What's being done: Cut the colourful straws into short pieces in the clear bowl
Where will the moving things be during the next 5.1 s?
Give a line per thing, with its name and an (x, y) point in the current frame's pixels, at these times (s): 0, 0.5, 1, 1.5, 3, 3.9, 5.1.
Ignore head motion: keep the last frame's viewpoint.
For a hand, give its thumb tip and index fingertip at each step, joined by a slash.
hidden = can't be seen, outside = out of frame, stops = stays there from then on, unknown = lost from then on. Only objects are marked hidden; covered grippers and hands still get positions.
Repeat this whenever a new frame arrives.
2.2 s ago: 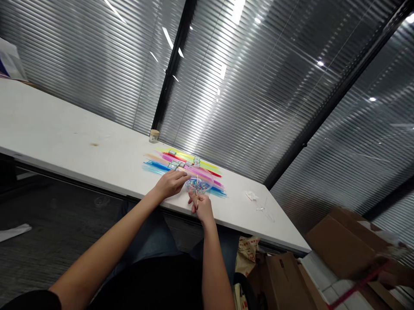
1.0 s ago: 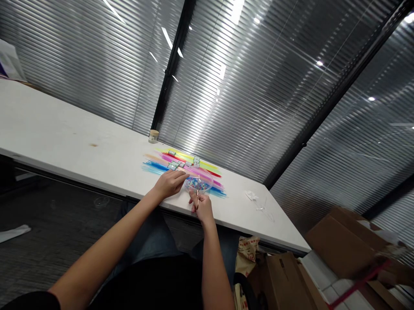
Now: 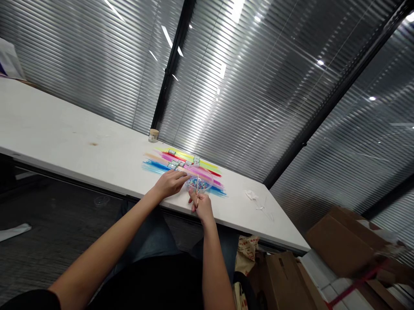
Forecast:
small metal scissors: (197, 191) (200, 191) (197, 191) (196, 192) (197, 191) (199, 191) (206, 192)
right hand: (190, 190)/(190, 204) (193, 189)/(191, 202) (189, 191)/(190, 205) (189, 191)/(190, 204) (190, 191)/(189, 204) (192, 190)/(191, 203) (201, 186)/(195, 200)

